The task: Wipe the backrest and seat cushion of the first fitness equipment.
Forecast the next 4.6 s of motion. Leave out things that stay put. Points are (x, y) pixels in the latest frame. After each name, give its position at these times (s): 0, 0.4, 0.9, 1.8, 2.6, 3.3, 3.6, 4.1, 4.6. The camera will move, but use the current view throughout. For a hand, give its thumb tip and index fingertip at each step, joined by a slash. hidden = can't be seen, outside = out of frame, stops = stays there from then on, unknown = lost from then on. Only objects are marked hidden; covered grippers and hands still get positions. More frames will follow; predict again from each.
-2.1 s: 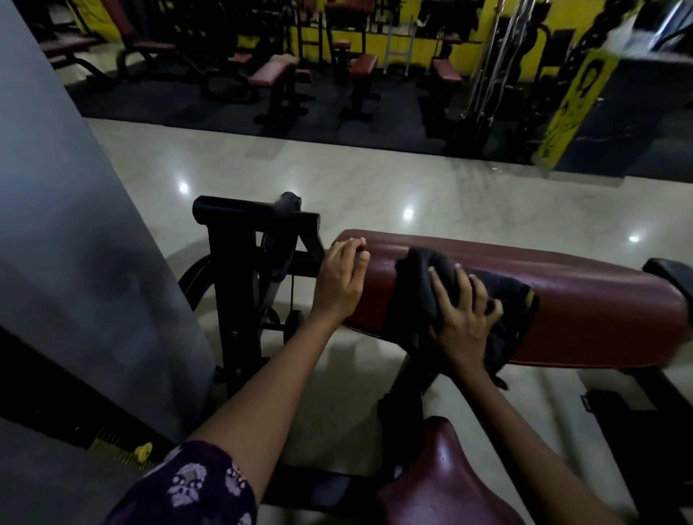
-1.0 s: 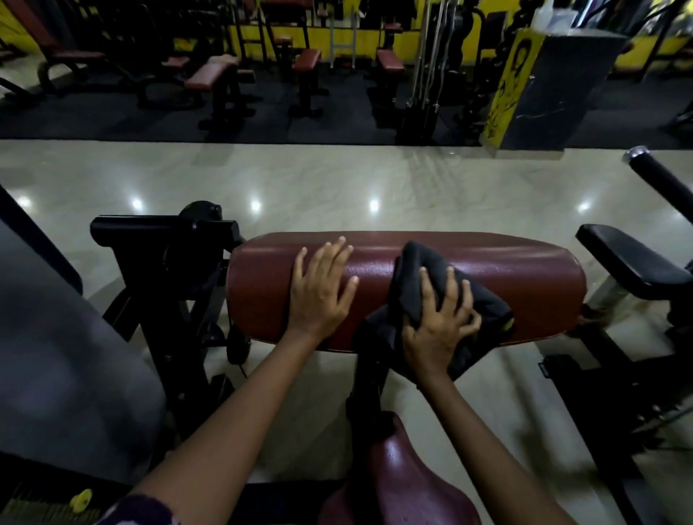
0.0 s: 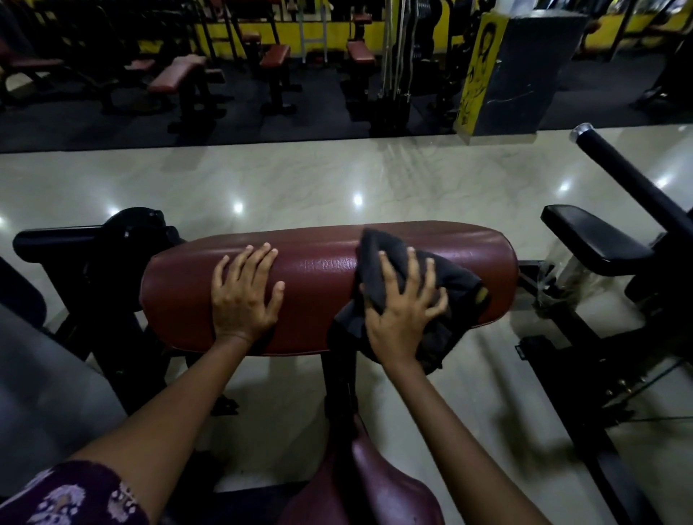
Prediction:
dark gray cloth with yellow trim: (412, 300) (474, 282) (478, 304) (472, 277) (492, 285) (380, 312) (383, 337) (411, 402) (465, 518)
left hand: (277, 276)/(269, 248) (277, 275)/(268, 248) (277, 275)/(268, 247) (278, 276)/(270, 247) (277, 276)/(269, 247) (278, 278)/(269, 247) (280, 279)/(271, 252) (315, 395)/(293, 355) outside/(299, 503)
right hand: (366, 291)/(381, 255) (443, 255)/(455, 231) (469, 266)/(498, 263) (430, 236)/(448, 229) (465, 255)/(493, 246) (351, 303)/(365, 278) (370, 328)/(354, 308) (382, 394)/(368, 367) (437, 507)/(421, 475)

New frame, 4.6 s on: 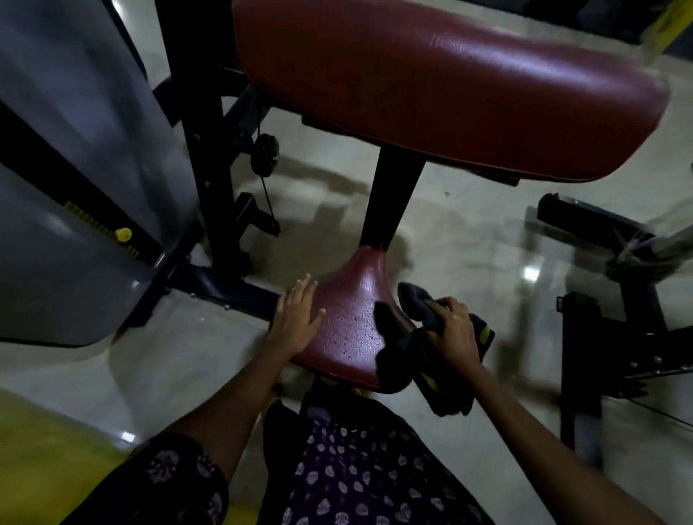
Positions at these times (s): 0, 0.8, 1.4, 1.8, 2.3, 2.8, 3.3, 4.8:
dark gray cloth with yellow trim: (444, 346) (393, 344) (378, 284) (369, 285) (387, 311) (393, 335) (383, 364) (336, 353)
left hand: (321, 308)/(311, 280) (299, 297)/(295, 291) (299, 294)/(297, 288) (301, 292)/(298, 287) (300, 293)/(297, 286) (300, 292)/(298, 286) (301, 292)/(298, 285) (299, 296)/(309, 286)
right hand: (424, 329)/(421, 306) (370, 340)/(383, 317) (353, 267)/(364, 249) (339, 277)/(343, 264) (377, 287)/(393, 277) (369, 310)/(385, 292) (361, 380)/(358, 346) (304, 377)/(293, 334)

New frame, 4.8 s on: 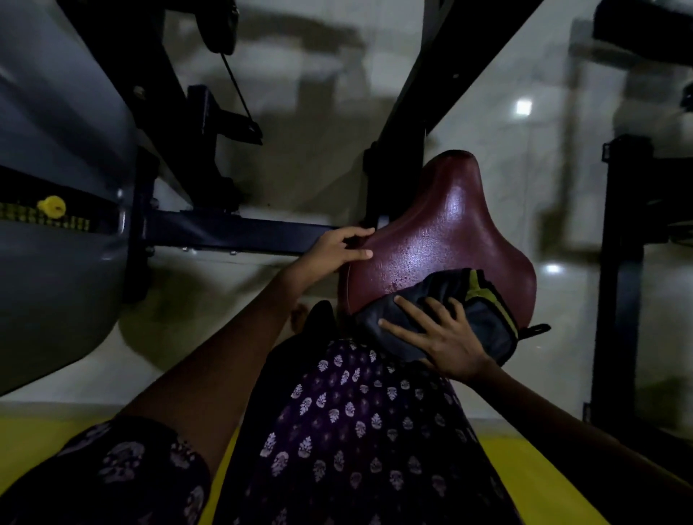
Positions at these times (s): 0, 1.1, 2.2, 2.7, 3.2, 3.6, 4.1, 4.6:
dark gray cloth with yellow trim: (442, 319) (453, 235) (521, 299) (506, 310) (498, 252) (511, 269) (506, 310) (495, 318)
left hand: (368, 256)/(371, 233) (365, 249)/(363, 233) (447, 230)/(426, 202) (445, 231)/(425, 204) (448, 229)/(427, 203) stops
right hand: (401, 351)/(379, 310) (396, 229)/(403, 199) (527, 268)/(521, 273) (523, 275)/(534, 271) (481, 189)/(481, 194) (489, 217)/(492, 210) (539, 271)/(537, 273) (527, 294)/(535, 298)

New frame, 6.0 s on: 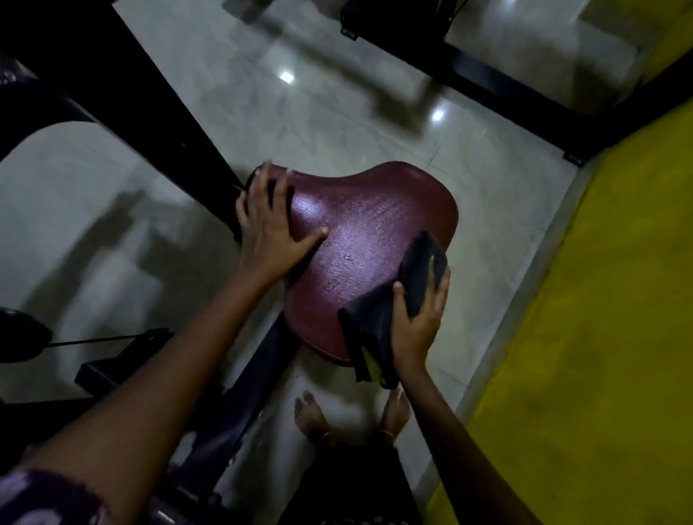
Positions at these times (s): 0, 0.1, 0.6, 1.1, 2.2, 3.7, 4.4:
dark gray cloth with yellow trim: (392, 311) (387, 312) (352, 301) (346, 311) (381, 282) hidden outside
left hand: (329, 224)/(291, 171) (328, 210)/(307, 158) (323, 211)/(313, 170) (320, 212)/(313, 172) (306, 191)/(310, 171) unknown
right hand: (393, 281)/(429, 255) (379, 292)/(404, 258) (295, 328)/(284, 288) (288, 340)/(278, 316) (320, 282)/(336, 242) unknown

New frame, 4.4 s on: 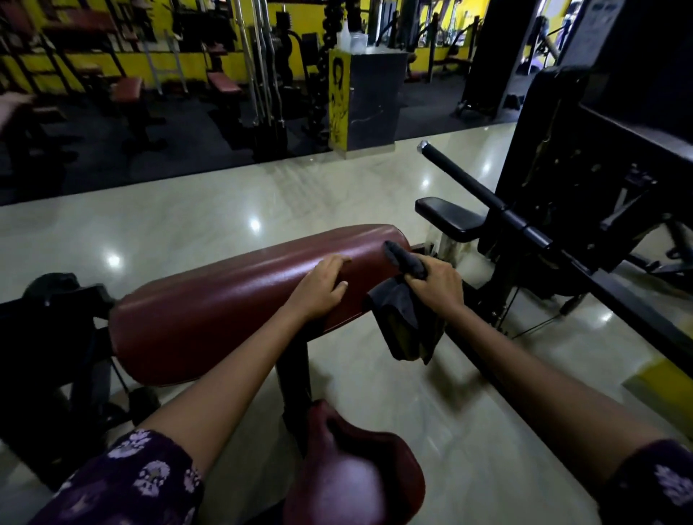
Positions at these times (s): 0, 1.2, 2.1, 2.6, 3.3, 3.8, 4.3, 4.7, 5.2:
dark gray cloth with yellow trim: (406, 305) (405, 264) (388, 254) (374, 245) (370, 236) (371, 230) (314, 193) (271, 187) (210, 221)
left hand: (345, 281)/(349, 258) (375, 242)/(356, 230) (381, 233)/(357, 230) (377, 232)/(356, 230) (378, 231)/(357, 231) (347, 222)/(336, 218) (286, 206)/(270, 208) (255, 206)/(238, 211) (215, 235)/(201, 247)
right hand: (408, 273)/(408, 255) (397, 238)/(388, 232) (378, 231)/(369, 225) (364, 227)/(357, 226) (350, 222)/(342, 225) (346, 219)/(336, 219) (292, 175)/(283, 178) (246, 171)/(235, 174) (179, 207)/(168, 216)

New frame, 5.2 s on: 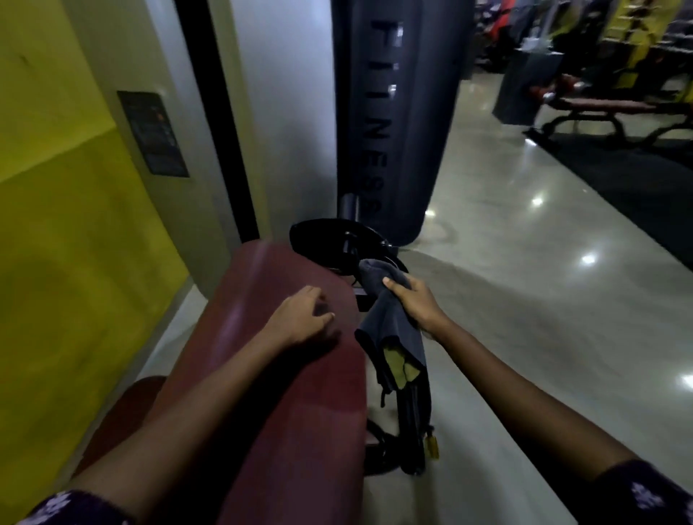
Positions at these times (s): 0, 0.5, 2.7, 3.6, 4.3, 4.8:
dark gray cloth with yellow trim: (390, 325) (388, 292) (260, 252) (333, 263) (303, 289) (381, 311)
left hand: (331, 312)/(323, 300) (324, 286)/(305, 273) (284, 273)/(243, 264) (296, 303)/(255, 300) (296, 359)/(255, 359) (335, 341)/(297, 343)
right hand: (385, 280)/(381, 275) (378, 256)/(370, 252) (258, 233)/(257, 249) (316, 249)/(305, 246) (275, 319)/(256, 299) (353, 298)/(347, 298)

